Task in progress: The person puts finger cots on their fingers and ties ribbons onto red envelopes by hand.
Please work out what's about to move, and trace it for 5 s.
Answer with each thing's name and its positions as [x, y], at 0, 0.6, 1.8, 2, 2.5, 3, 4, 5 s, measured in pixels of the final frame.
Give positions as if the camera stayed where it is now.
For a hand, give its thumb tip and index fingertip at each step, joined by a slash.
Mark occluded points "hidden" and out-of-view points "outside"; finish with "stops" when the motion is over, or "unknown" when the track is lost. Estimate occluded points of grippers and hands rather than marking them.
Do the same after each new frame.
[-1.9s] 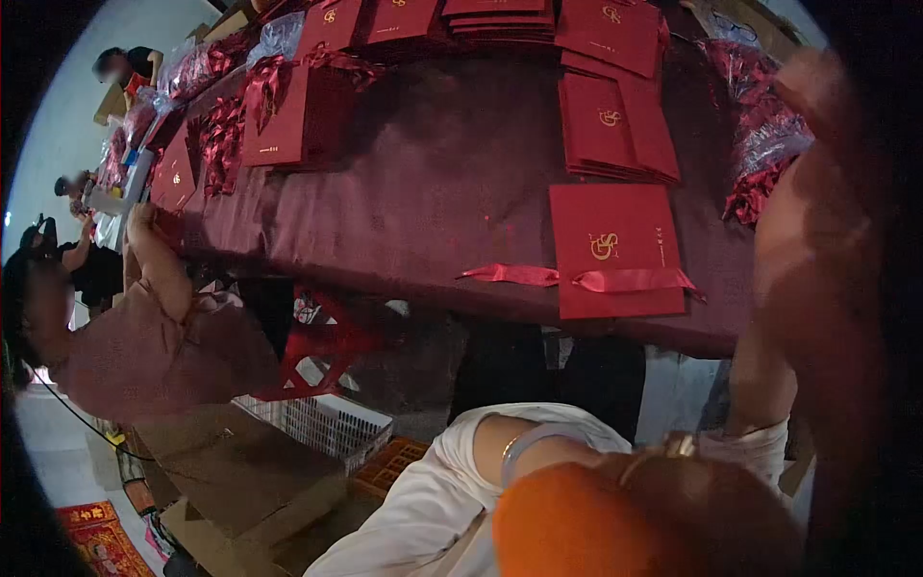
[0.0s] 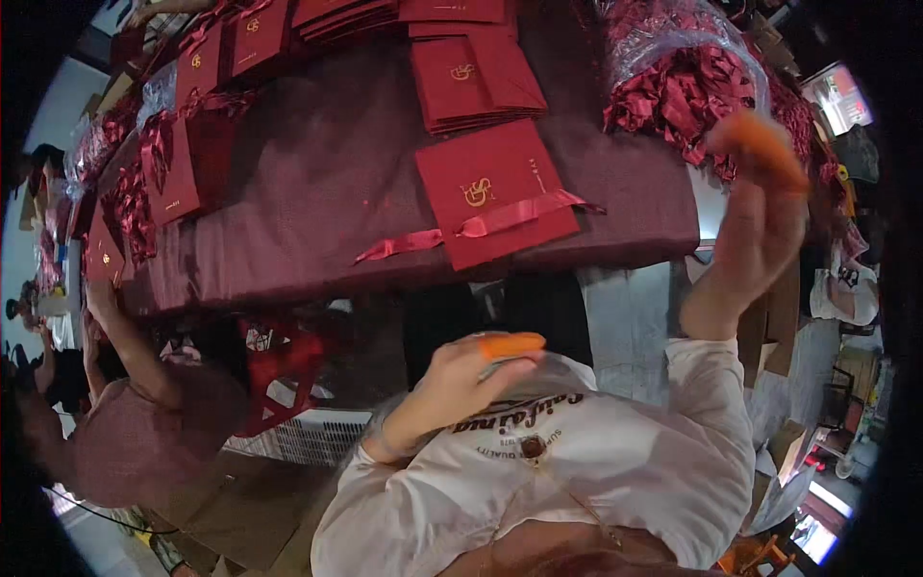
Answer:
red paper gift bag with gold logo: [495, 192] [499, 190] [495, 207] [494, 205] [496, 209] [515, 209] [507, 214] [493, 218]
red satin ribbon: [483, 225] [526, 216] [496, 239] [498, 238] [496, 247] [473, 265] [476, 260] [491, 251]
left hand: [527, 366]/[534, 340] [469, 215]/[420, 178] [444, 222]/[395, 188] [448, 223]/[396, 187] [455, 224]/[396, 184] [451, 226]/[395, 182] [434, 228]/[389, 189] [428, 225]/[390, 194]
right hand: [681, 173]/[687, 132] [608, 194]/[604, 183] [472, 200]/[459, 185] [466, 188]/[460, 171] [465, 194]/[463, 183] [442, 223]/[434, 207] [450, 227]/[457, 214] [454, 202]/[453, 191]

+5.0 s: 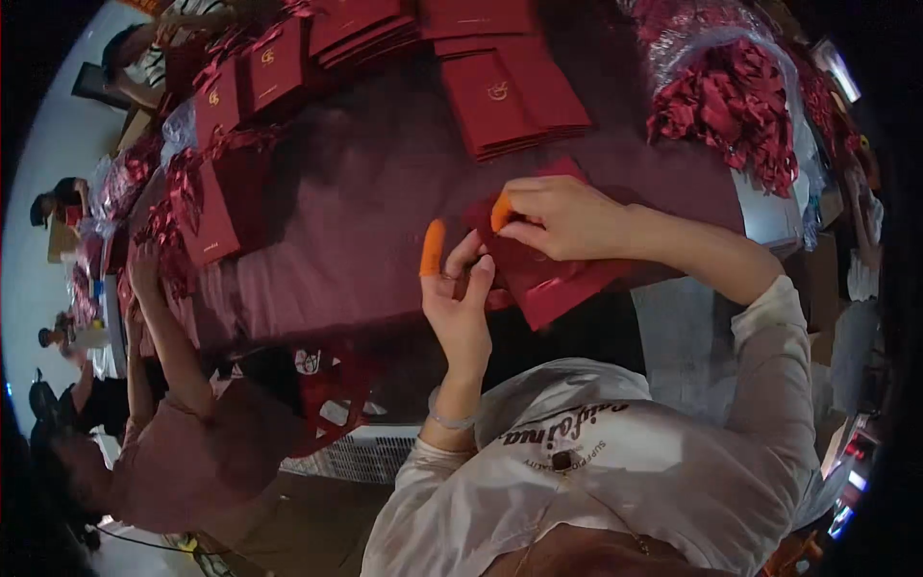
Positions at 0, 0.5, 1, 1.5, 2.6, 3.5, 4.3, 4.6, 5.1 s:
red paper gift bag with gold logo: [548, 248] [548, 245] [551, 246] [547, 251] [516, 231] [514, 227] stops
red satin ribbon: [548, 281] [553, 279] [544, 275] [467, 261] hidden [406, 248] stops
red satin ribbon: hidden hidden hidden hidden hidden [690, 247] [655, 249] [658, 253] [645, 258]
left hand: [484, 261]/[440, 229] [477, 252]/[457, 209] [475, 255]/[466, 199] [384, 302]/[349, 263] [478, 246]/[431, 214] [470, 275]/[448, 248] [420, 298]/[394, 281] [491, 292]/[456, 267] [484, 292]/[438, 262]
right hand: [509, 237]/[507, 224] [505, 226]/[495, 207] [517, 225]/[496, 209] [510, 210]/[495, 210] [667, 106]/[673, 97] [635, 130]/[615, 100] [517, 239]/[509, 226] [519, 246]/[508, 234] [509, 254]/[503, 240]

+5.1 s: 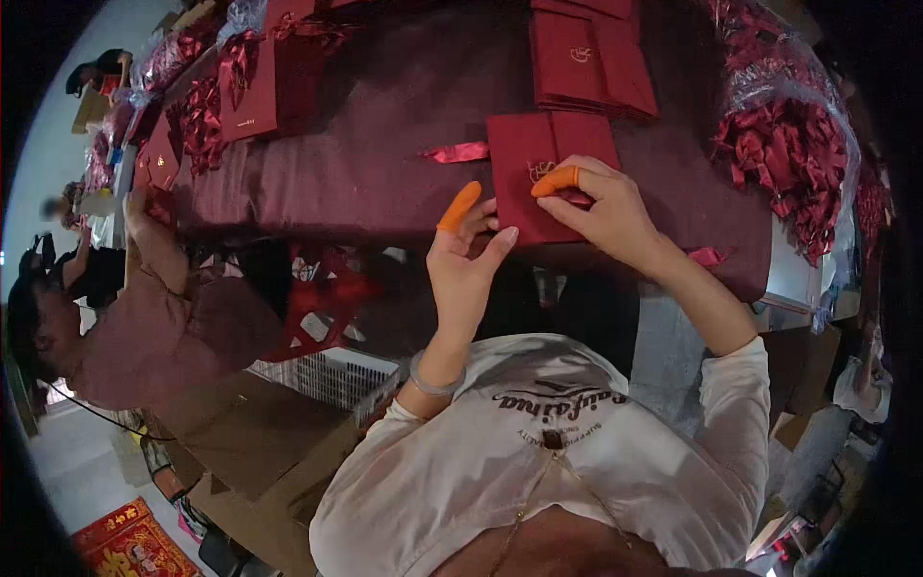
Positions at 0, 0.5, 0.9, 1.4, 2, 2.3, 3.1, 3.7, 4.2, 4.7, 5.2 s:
red satin ribbon: [678, 252] [682, 252] [675, 251] [693, 253] [623, 276] [624, 282] [500, 254] [484, 247] [451, 234] [472, 240] [544, 262]
left hand: [513, 232]/[475, 189] [517, 242]/[477, 189] [517, 243]/[476, 193] [518, 243]/[484, 196] [500, 235]/[491, 188] [501, 246]/[502, 193] [459, 275]/[463, 251] [452, 260]/[463, 235] [416, 279]/[413, 260] [382, 260]/[343, 239] [517, 222]/[497, 177]
right hand: [549, 203]/[547, 188] [532, 211]/[534, 200] [532, 233]/[527, 215] [539, 220]/[537, 206] [527, 226]/[537, 213] [530, 251]/[533, 234] [551, 264]/[536, 252] [563, 255]/[544, 254] stops

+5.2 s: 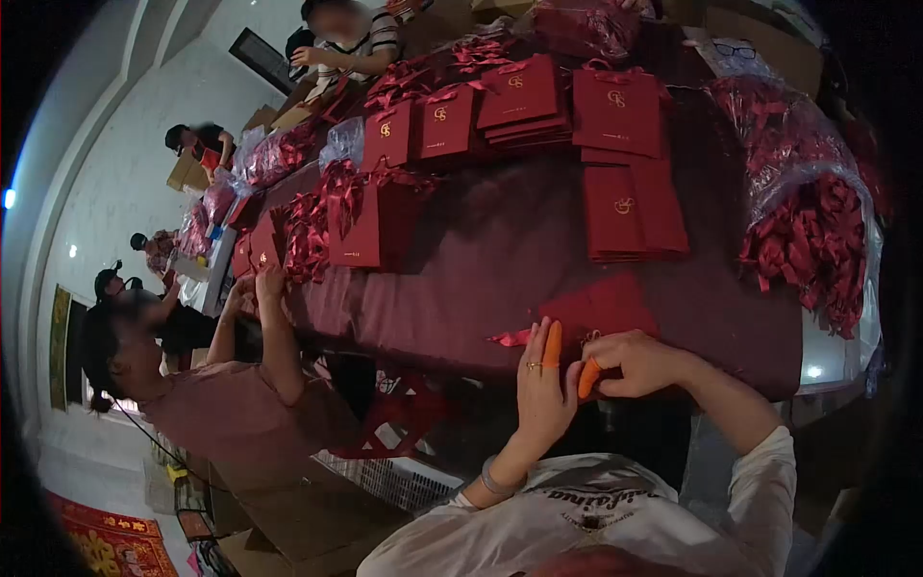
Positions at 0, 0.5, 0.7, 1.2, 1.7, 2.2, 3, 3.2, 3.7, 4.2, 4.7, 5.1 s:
red satin ribbon: [591, 394] [640, 382] [654, 362] [653, 343] [606, 371] [598, 370] [594, 368] [598, 367] stops
left hand: [571, 362]/[556, 327] [583, 363]/[567, 330] [584, 361]/[568, 328] [584, 361]/[567, 329] [578, 358]/[562, 326] [546, 371]/[546, 354] [486, 374]/[472, 360] [537, 349]/[528, 331] [565, 335]/[540, 309] [560, 338]/[533, 310] [564, 347]/[533, 315] [564, 349]/[533, 317]
right hand: [602, 390]/[590, 388] [700, 392]/[689, 380] [744, 368]/[728, 335] [738, 275]/[719, 270] [570, 307]/[565, 305] [570, 309]/[567, 306] [587, 293]/[584, 289] [580, 303]/[579, 298] [580, 305]/[576, 292] [582, 310]/[584, 298] [579, 317]/[583, 308] [584, 329]/[588, 320]

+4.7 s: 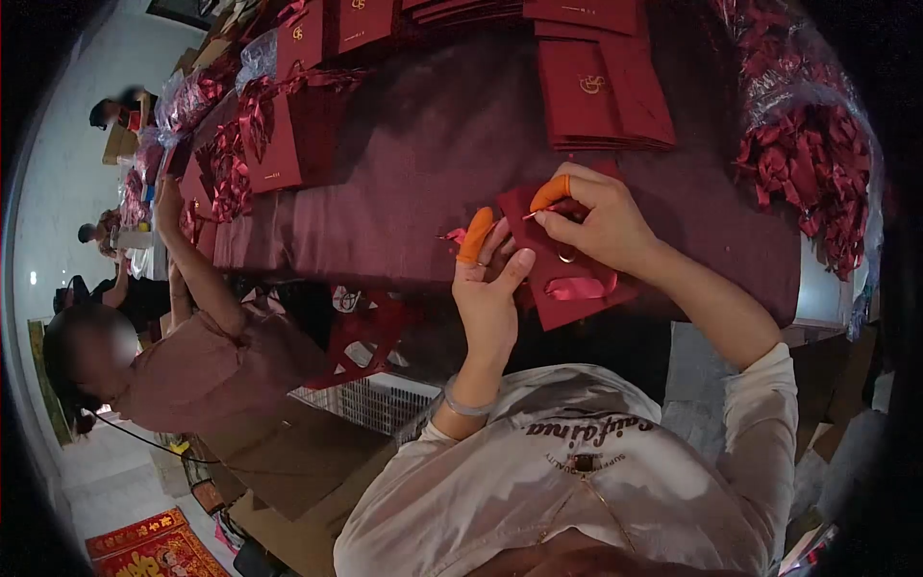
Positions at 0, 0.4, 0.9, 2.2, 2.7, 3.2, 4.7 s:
red paper gift bag with gold logo: [568, 248] [573, 247] [578, 252] [586, 259] stops
red satin ribbon: [577, 287] [575, 289] [571, 296] [569, 277] [535, 256] [539, 259] [555, 278]
left hand: [526, 255]/[484, 216] [526, 258]/[484, 219] [531, 264]/[496, 224] [476, 254]/[471, 208] [361, 286]/[346, 270] [529, 320]/[517, 287] [520, 344]/[513, 325]
right hand: [543, 218]/[547, 206] [549, 233]/[554, 221] [544, 258]/[544, 245] [557, 235]/[541, 226] [553, 222]/[539, 217] [550, 222]/[537, 212] [564, 255]/[540, 239]

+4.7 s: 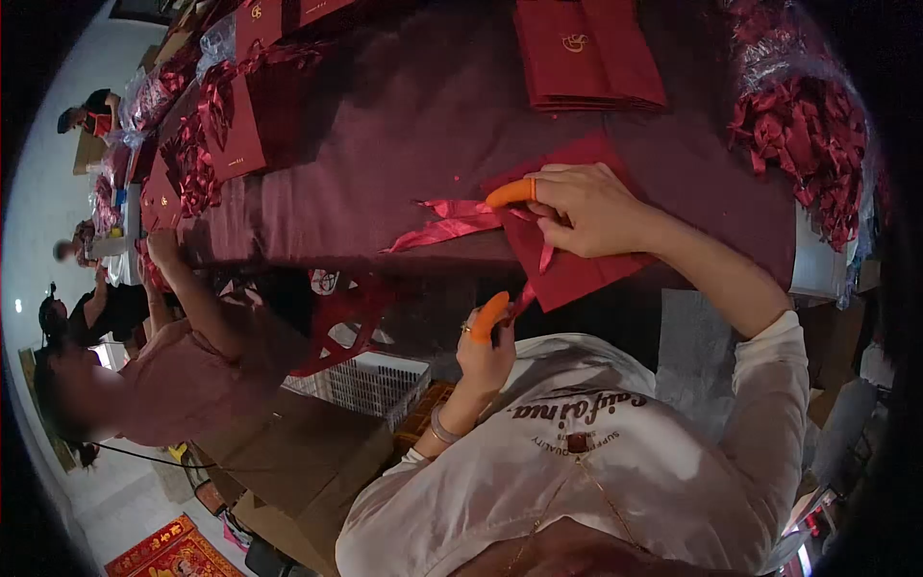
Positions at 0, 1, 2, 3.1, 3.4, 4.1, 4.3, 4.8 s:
red satin ribbon: [456, 208] [470, 221] [456, 212] stops
red satin ribbon: [542, 248] [541, 240] [537, 245] [532, 248] [532, 247] [523, 248] stops
left hand: [508, 318]/[499, 299] [455, 230]/[432, 212] [523, 300]/[503, 267] [510, 315]/[493, 300] [506, 319]/[491, 302] [492, 315]/[488, 293] [491, 315]/[491, 294] [531, 304]/[492, 279]
right hand: [552, 224]/[524, 207] [529, 212]/[507, 192] [529, 211]/[513, 195] stops

